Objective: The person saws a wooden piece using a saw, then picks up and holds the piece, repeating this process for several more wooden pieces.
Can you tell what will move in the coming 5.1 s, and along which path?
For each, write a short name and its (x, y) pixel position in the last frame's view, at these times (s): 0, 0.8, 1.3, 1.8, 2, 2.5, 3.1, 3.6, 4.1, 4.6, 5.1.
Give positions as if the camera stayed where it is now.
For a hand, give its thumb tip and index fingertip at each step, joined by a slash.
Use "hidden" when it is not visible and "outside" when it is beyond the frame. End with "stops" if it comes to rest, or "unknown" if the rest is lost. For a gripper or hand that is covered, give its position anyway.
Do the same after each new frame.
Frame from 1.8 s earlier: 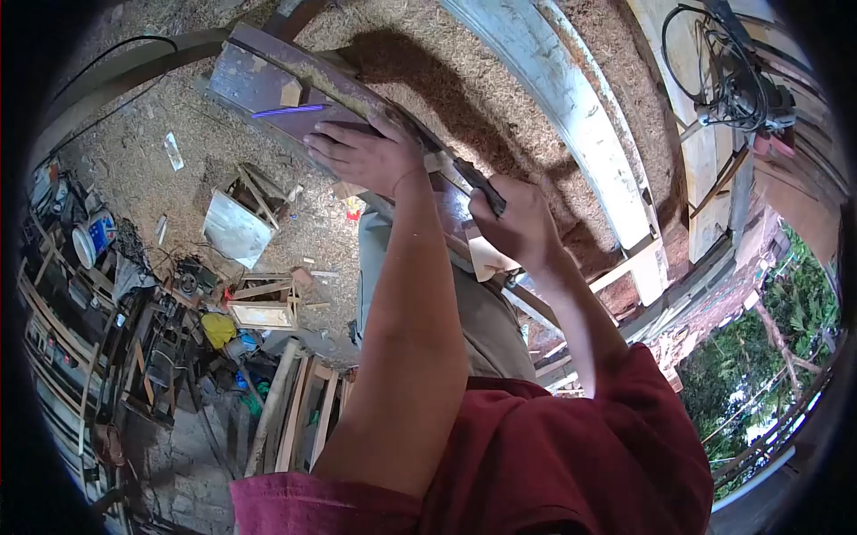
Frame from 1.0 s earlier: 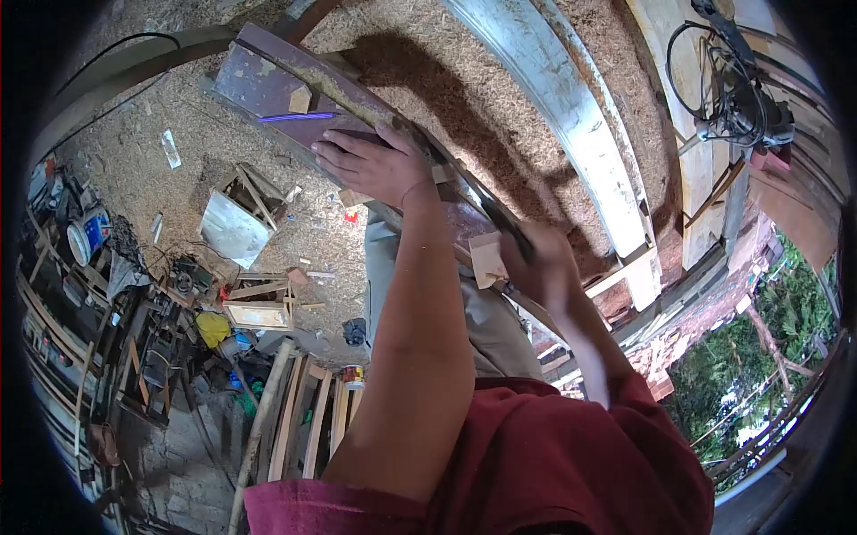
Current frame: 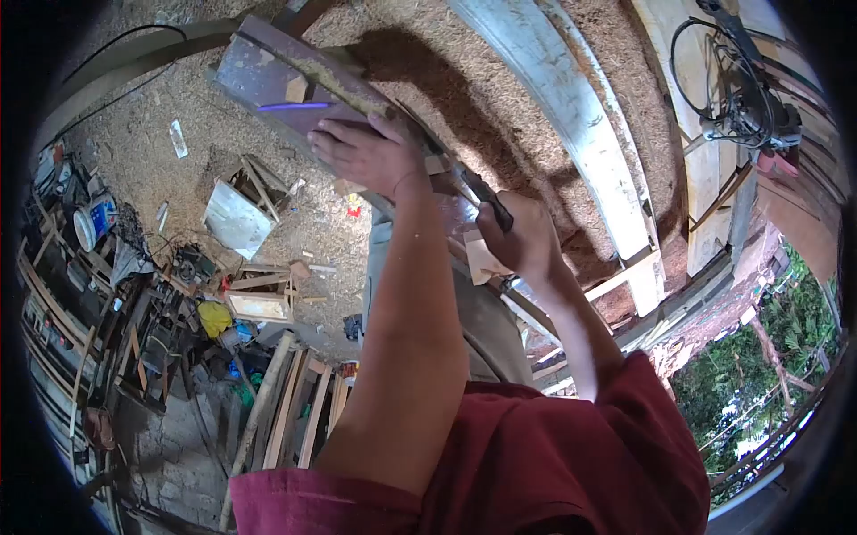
hand saw with black handle: (453, 163) (448, 155) (487, 209) (454, 165) (493, 213) (452, 160) (495, 213) (462, 177) (494, 217) (458, 168) (497, 218)
right hand: (487, 216)/(492, 221) (475, 201)/(487, 214) (510, 254)/(520, 268) (492, 211)/(503, 226) (517, 271)/(522, 267) (480, 216)/(491, 221) (522, 268)/(530, 274) (489, 232)/(499, 237) (522, 272)/(527, 282) (487, 219)/(497, 232) (526, 272)/(525, 282)

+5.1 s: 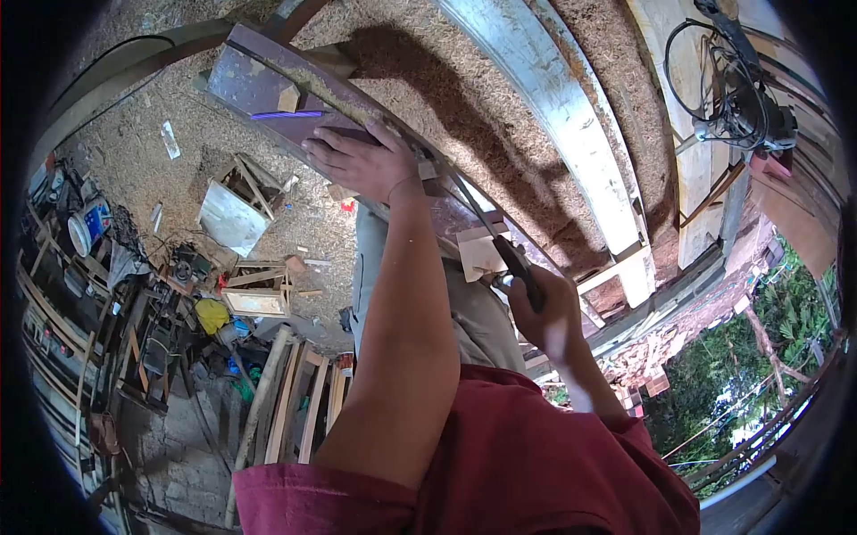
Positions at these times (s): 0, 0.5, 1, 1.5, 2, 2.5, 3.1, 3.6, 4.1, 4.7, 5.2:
hand saw with black handle: (487, 226) (456, 182) (483, 226) (473, 211) (459, 189) (482, 218) (471, 206) (470, 202) (458, 198) (444, 184) (478, 224)
right hand: (515, 278)/(514, 287) (479, 231)/(483, 235) (498, 280)/(501, 269) (495, 256)/(505, 267) (479, 242)/(487, 247) (508, 276)/(516, 286) (494, 253)/(501, 267) (494, 250)/(504, 262) (487, 244)/(495, 249) (472, 222)/(484, 237) (511, 274)/(521, 288)

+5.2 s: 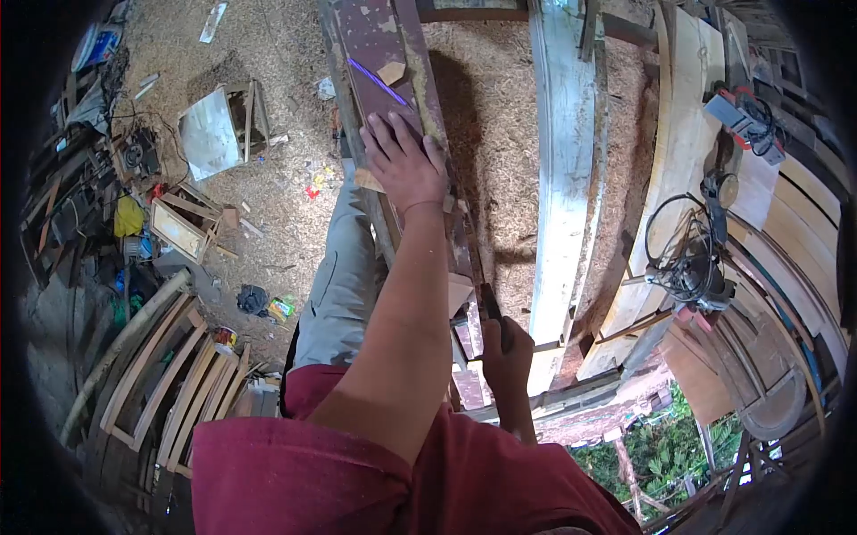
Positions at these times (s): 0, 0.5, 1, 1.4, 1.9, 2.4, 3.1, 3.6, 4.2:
hand saw with black handle: (479, 269) (474, 220) (489, 269) (483, 240) (486, 259) (486, 229) (485, 248) (482, 240) (487, 262)
right hand: (492, 319)/(489, 334) (483, 274)/(482, 282) (482, 315)/(484, 323) (479, 283)/(480, 293) (481, 315)/(481, 307) (482, 278)/(478, 284) (488, 288)/(486, 303) (484, 280)/(480, 288) (488, 307)/(484, 318)

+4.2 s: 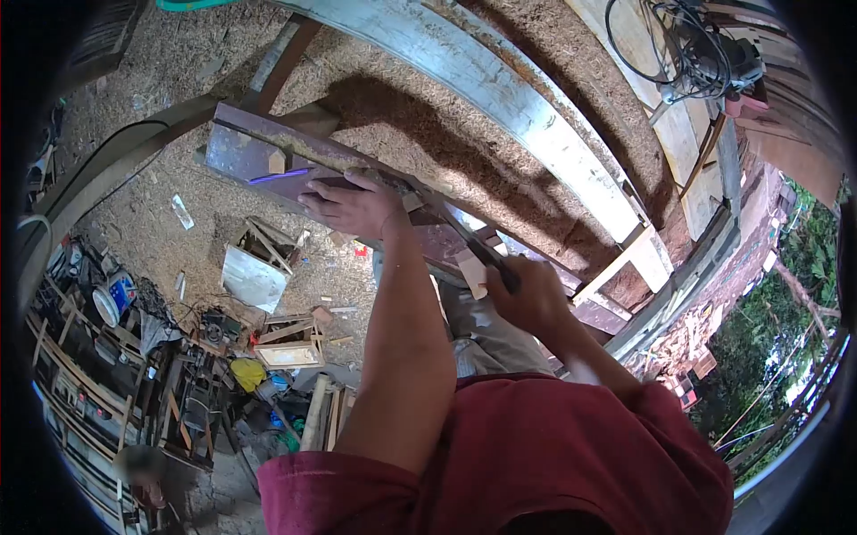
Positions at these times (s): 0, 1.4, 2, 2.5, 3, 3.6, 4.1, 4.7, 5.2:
hand saw with black handle: (459, 230) (468, 228) (461, 225) (444, 201) (471, 222) (476, 229) (467, 219) (476, 202) (472, 130)
right hand: (488, 269)/(500, 278) (483, 267)/(493, 273) (477, 268)/(487, 272) (464, 240)/(472, 245) (484, 266)/(495, 272) (495, 276)/(506, 285) (483, 264)/(495, 267) (501, 247)/(513, 258) (503, 194)/(514, 186)

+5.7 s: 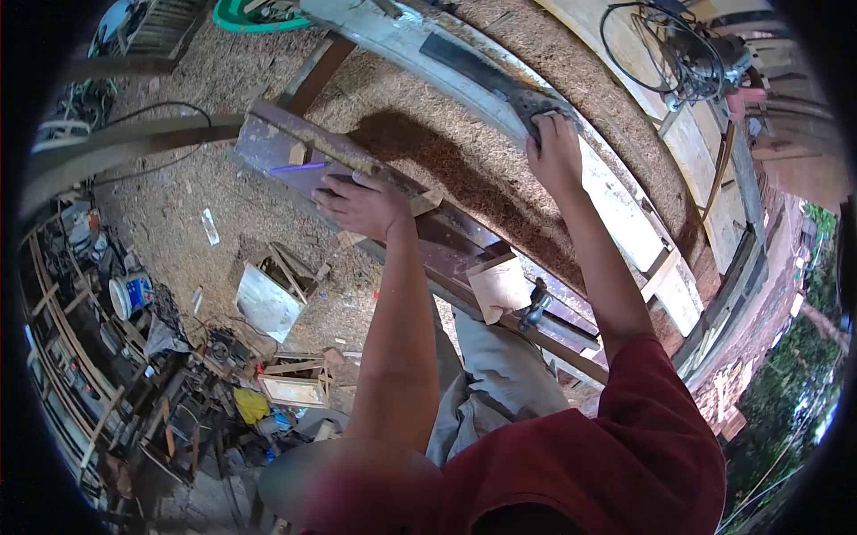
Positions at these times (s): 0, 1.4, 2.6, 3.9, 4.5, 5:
long wooden strip with pointed end: (390, 221) (351, 231) (349, 217) (320, 233) (329, 235) (338, 250)
small pentagonal wooden block: (297, 154) (297, 154) (297, 154) (291, 150) (332, 205) (337, 230)
left hand: (355, 175)/(322, 180) (363, 249)/(343, 233) (346, 237)/(342, 222) (311, 234)/(316, 218) (324, 252)/(327, 228) (333, 268)/(334, 244)
right hand: (531, 137)/(536, 120) (361, 188)/(365, 178) (380, 178)/(374, 168) (282, 166)/(279, 143) (329, 221)/(322, 197) (338, 240)/(325, 223)

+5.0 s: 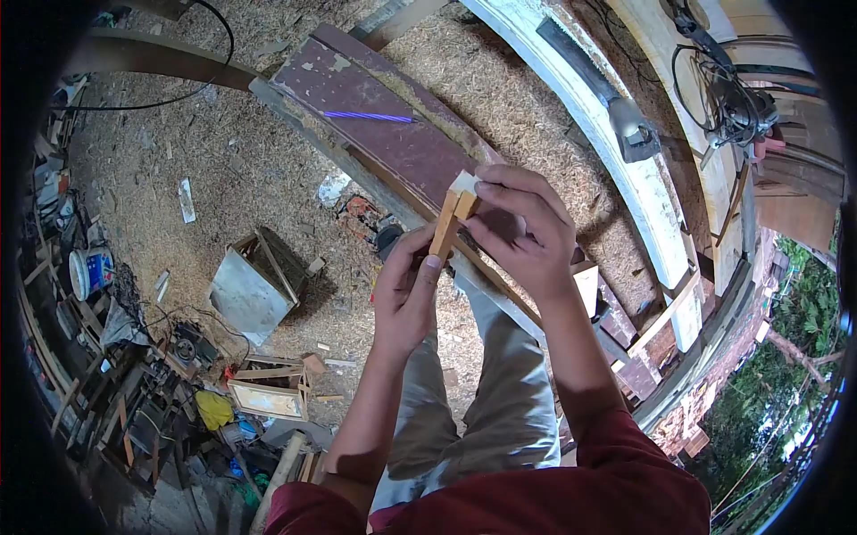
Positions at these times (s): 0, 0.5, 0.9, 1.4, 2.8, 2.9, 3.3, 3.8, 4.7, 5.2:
long wooden strip with pointed end: (443, 233) (449, 238) (456, 243) (471, 249) (499, 195) (509, 192) (508, 175) (488, 183) (485, 183) (492, 182)
small pentagonal wooden block: (466, 202) (469, 205) (470, 202) (486, 210) (458, 198) (454, 199) (454, 187) stops
left hand: (433, 258)/(435, 224) (442, 262)/(441, 228) (449, 255)/(447, 224) (457, 256)/(456, 228) (450, 193)/(450, 186) (443, 200)/(440, 189) (444, 203)/(445, 175) (436, 209)/(430, 185) (433, 205)/(429, 191) (443, 193)/(430, 189)
right hand: (470, 216)/(476, 186) (474, 223)/(486, 192) (479, 218)/(485, 199) (492, 223)/(496, 201) (478, 199)/(477, 186) (477, 196)/(473, 183) (470, 191)/(468, 169) (468, 202)/(461, 173) stops

